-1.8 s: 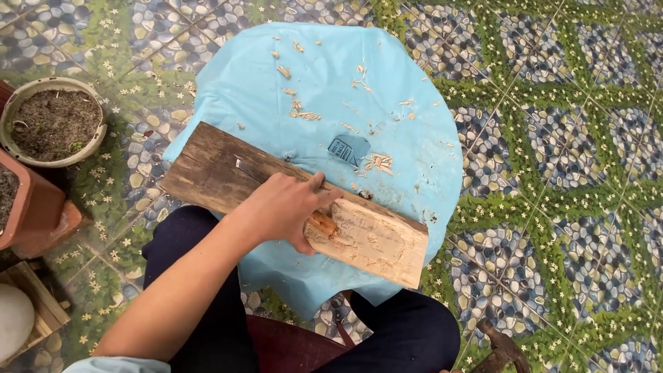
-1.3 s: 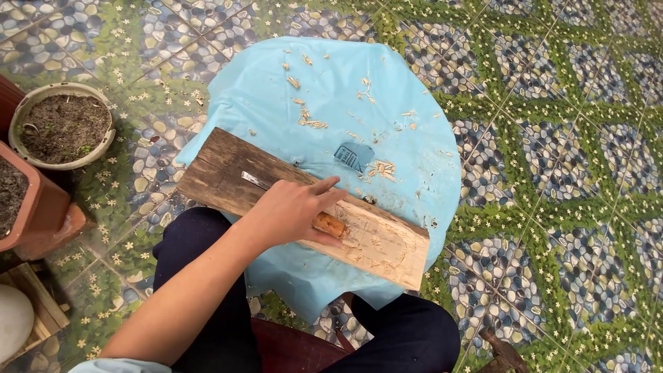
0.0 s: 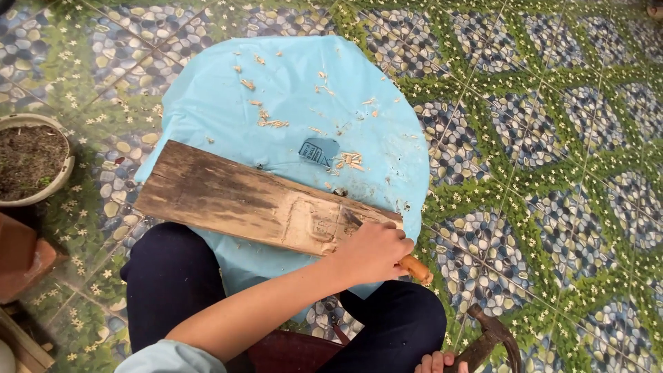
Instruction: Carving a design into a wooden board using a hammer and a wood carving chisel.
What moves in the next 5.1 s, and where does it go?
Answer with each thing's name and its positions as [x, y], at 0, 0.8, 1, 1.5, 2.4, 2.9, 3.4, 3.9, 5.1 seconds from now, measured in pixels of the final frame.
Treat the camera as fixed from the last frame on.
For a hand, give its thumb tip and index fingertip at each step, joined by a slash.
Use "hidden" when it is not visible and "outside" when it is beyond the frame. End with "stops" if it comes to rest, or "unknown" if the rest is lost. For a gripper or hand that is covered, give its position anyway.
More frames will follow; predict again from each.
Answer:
wood chisel with orange handle: [390, 252] [399, 242] [396, 247] [405, 246] [400, 234] [408, 236] stops
claw hammer with dark wooden handle: [477, 352] [469, 313] [466, 315] [461, 320] [449, 342] [450, 344] [445, 341] [449, 340] [457, 345]
left hand: [405, 270]/[400, 252] [423, 267]/[409, 250] [425, 256]/[413, 251] [440, 249]/[418, 250] [429, 243]/[408, 245] [430, 243]/[427, 238] [433, 238]/[419, 245] [437, 248]/[421, 246] [424, 246]/[416, 251]
right hand: [465, 363]/[449, 364] [428, 319]/[422, 329] [432, 339]/[421, 340] [419, 338]/[412, 340] [414, 355]/[408, 357] [418, 356]/[409, 358] [419, 354]/[410, 357] [423, 351]/[415, 358] [423, 353]/[412, 362]

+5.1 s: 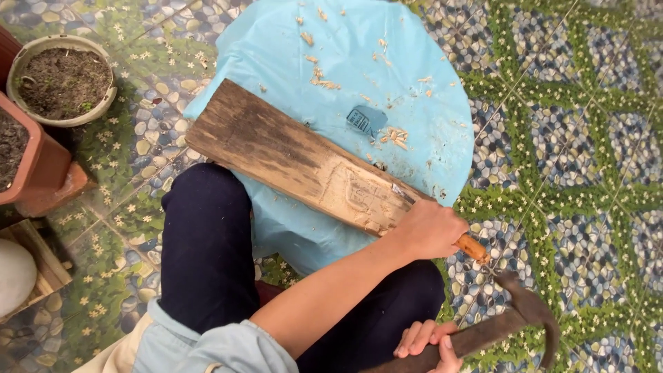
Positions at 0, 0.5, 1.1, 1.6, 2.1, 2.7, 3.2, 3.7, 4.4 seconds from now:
claw hammer with dark wooden handle: [481, 334] [476, 331] [476, 332] [469, 328] [470, 330] [483, 349] [480, 348] [475, 335] [471, 325]

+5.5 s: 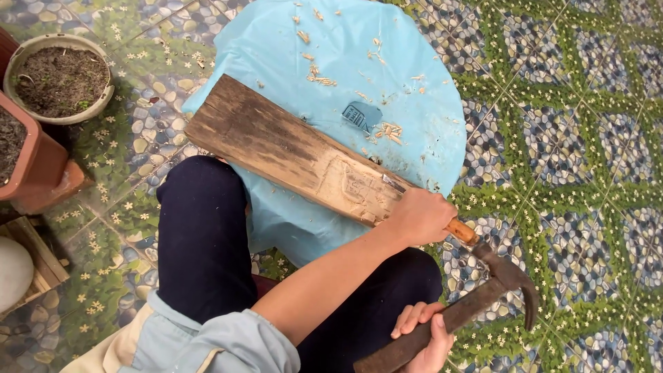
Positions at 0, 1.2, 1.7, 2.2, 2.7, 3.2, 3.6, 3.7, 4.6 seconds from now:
claw hammer with dark wooden handle: [462, 309] [473, 329] [472, 328] [471, 325] [467, 319] [464, 308] [476, 327] [466, 308] [471, 322]
right hand: [437, 312]/[420, 320] [440, 318]/[427, 327] [444, 320]/[428, 327] [446, 320]/[426, 326] [444, 316]/[422, 321] [439, 311]/[421, 319] [445, 321]/[430, 330] [439, 312]/[424, 320] [444, 319]/[429, 323]

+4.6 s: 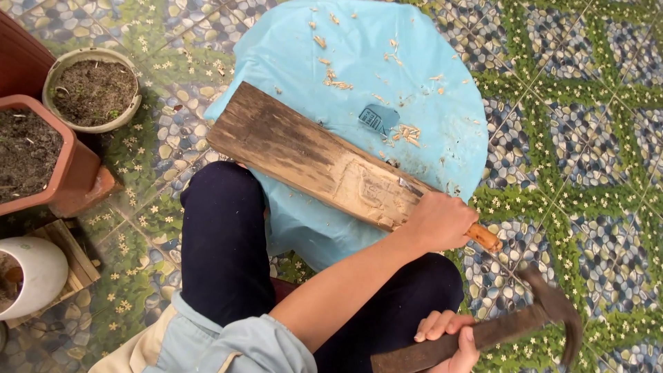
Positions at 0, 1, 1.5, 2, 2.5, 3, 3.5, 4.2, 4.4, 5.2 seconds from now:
claw hammer with dark wooden handle: [494, 332] [495, 332] [499, 342] [495, 330] [483, 313] [503, 339] [501, 339] [485, 311] [497, 335] [499, 340]
right hand: [465, 328]/[448, 332] [461, 329]/[446, 338] [467, 331]/[447, 337] [469, 328]/[446, 337] [451, 317]/[433, 331] [464, 327]/[447, 337] [466, 327]/[448, 335] [459, 314]/[441, 328] [465, 326]/[448, 334] [468, 325]/[447, 330]

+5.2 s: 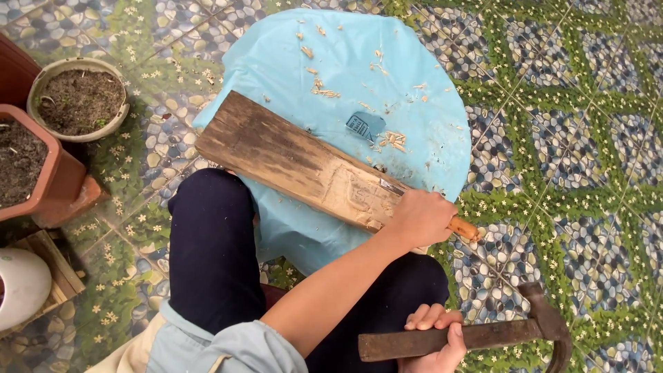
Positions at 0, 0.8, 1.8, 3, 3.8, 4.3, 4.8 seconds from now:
wood chisel with orange handle: [430, 209] [420, 203] [422, 204] [428, 204] [444, 210] [421, 193] [398, 178]
claw hammer with dark wooden handle: [485, 336] [475, 316] [466, 301] [480, 320] [490, 331] [500, 339] [505, 346]
left hand: [447, 220]/[440, 225] [436, 214]/[429, 217] [438, 216]/[431, 221] [442, 217]/[438, 221] [457, 222]/[451, 226] [435, 197]/[423, 212] [407, 185]/[406, 193]
right hand: [455, 323]/[436, 329] [446, 313]/[432, 325] [434, 307]/[424, 321] [443, 320]/[435, 328] [460, 331]/[449, 335] [471, 337]/[459, 342] [481, 341]/[468, 345]

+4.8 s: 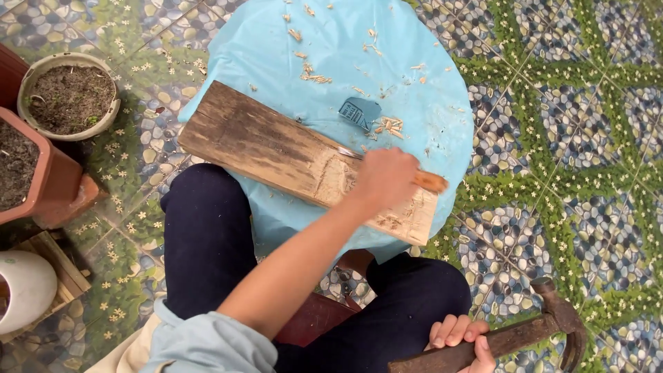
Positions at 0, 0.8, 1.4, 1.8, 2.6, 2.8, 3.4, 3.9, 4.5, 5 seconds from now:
wood chisel with orange handle: [393, 168] [475, 226] [450, 212] [464, 216] [390, 166] [440, 202] [316, 133] [305, 202] [294, 181] [301, 156]
claw hammer with dark wooden handle: [503, 341] [496, 340] [498, 338] [495, 332] [514, 332] [504, 330] [507, 340] [504, 339] [499, 333] [493, 341]
left hand: [403, 175]/[401, 184] [489, 239]/[483, 243] [468, 229]/[454, 234] [479, 232]/[471, 237] [401, 180]/[400, 188] [451, 215]/[446, 224] [345, 111]/[313, 136] [349, 202]/[301, 205] [337, 189]/[294, 187] [338, 169]/[297, 175]
right hand: [479, 336]/[465, 339] [477, 336]/[463, 341] [476, 336]/[463, 341] [466, 328]/[454, 334] [480, 330]/[466, 333] [471, 328]/[458, 332] [481, 337]/[469, 340] [478, 338]/[465, 342] [483, 331]/[469, 336] [479, 336]/[465, 340]

